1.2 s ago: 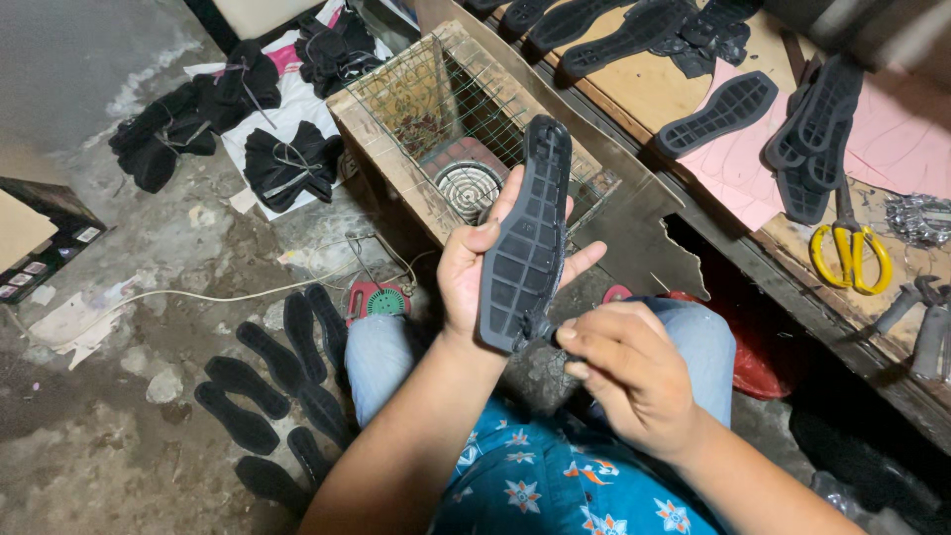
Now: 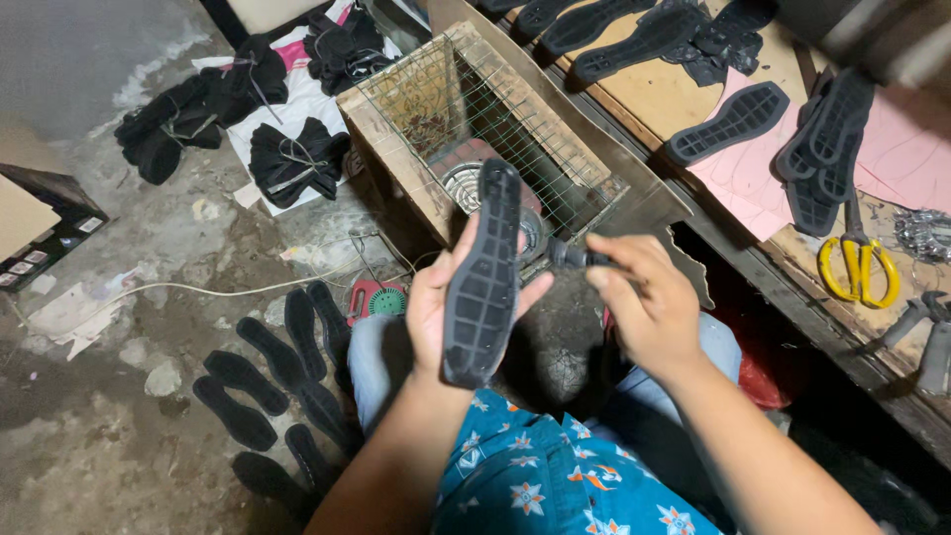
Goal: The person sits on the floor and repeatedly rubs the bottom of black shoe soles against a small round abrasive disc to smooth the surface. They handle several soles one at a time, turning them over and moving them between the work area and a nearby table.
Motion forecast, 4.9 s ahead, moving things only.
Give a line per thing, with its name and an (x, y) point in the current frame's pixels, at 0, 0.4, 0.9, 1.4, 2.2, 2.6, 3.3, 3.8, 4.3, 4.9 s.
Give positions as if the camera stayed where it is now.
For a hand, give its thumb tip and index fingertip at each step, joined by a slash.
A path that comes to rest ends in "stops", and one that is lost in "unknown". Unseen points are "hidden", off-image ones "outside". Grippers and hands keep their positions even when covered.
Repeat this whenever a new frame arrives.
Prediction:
black rubber shoe sole: (484, 276) (440, 305) (448, 303) (455, 293) (501, 275) (514, 288) (515, 325) (517, 260) (507, 240) (492, 233)
small dark glue brush: (581, 259) (531, 232) (529, 231) (545, 218) (501, 337) (519, 311) (552, 280) (511, 323) (517, 341) (521, 356)
left hand: (443, 260)/(490, 203) (398, 290)/(435, 237) (410, 292)/(441, 237) (386, 276)/(457, 233) (428, 254)/(506, 217) (434, 270)/(521, 231) (421, 285)/(533, 253) (441, 234)/(523, 198) (430, 215)/(497, 172) (398, 216)/(479, 160)
right hand: (591, 281)/(590, 250) (534, 236)/(540, 223) (528, 242)/(535, 227) (558, 218)/(557, 209) (522, 354)/(511, 325) (539, 329)/(531, 299) (571, 294)/(564, 266) (533, 348)/(526, 317) (532, 378)/(529, 344) (538, 392)/(533, 364)

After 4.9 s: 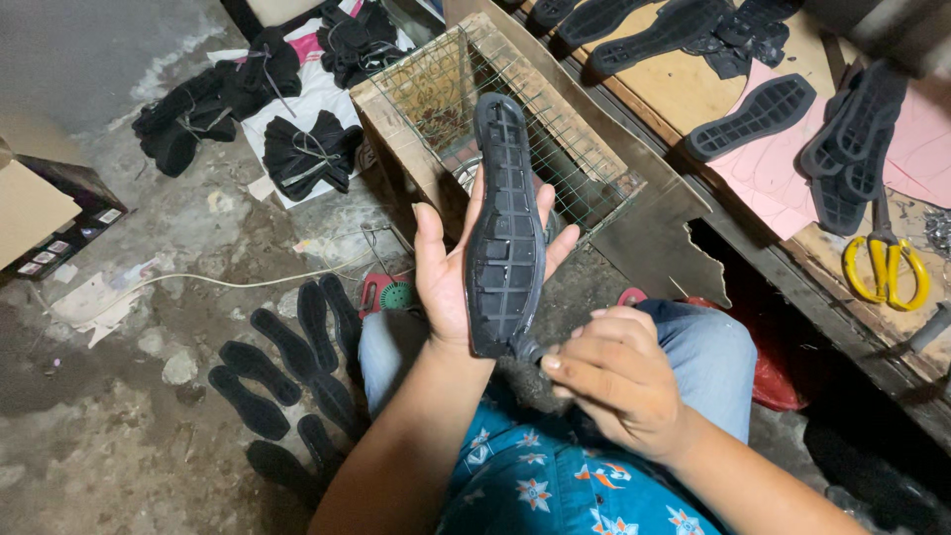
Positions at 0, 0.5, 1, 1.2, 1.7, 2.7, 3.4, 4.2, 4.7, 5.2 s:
black rubber shoe sole: (507, 227) (512, 235) (525, 281) (523, 292) (514, 333) (499, 358) (499, 369) (505, 373) (507, 361) (532, 314)
small dark glue brush: (535, 354) (540, 357) (586, 301) (562, 367) (600, 300) (627, 280) (605, 298) (592, 295) (617, 277) (556, 348)
left hand: (413, 209)/(495, 153) (414, 215)/(505, 158) (426, 244)/(533, 216) (428, 255)/(534, 223) (467, 292)/(534, 255) (458, 323)/(533, 294) (459, 342)/(532, 307) (473, 349)/(541, 314) (468, 344)/(533, 301) (497, 304)/(554, 242)
right hand: (552, 390)/(548, 362) (564, 386)/(560, 356) (608, 331)/(603, 303) (596, 388)/(584, 360) (628, 332)/(622, 299) (651, 305)/(647, 280) (625, 328)/(622, 298) (605, 318)/(605, 291) (630, 302)/(626, 273) (569, 366)/(561, 337)

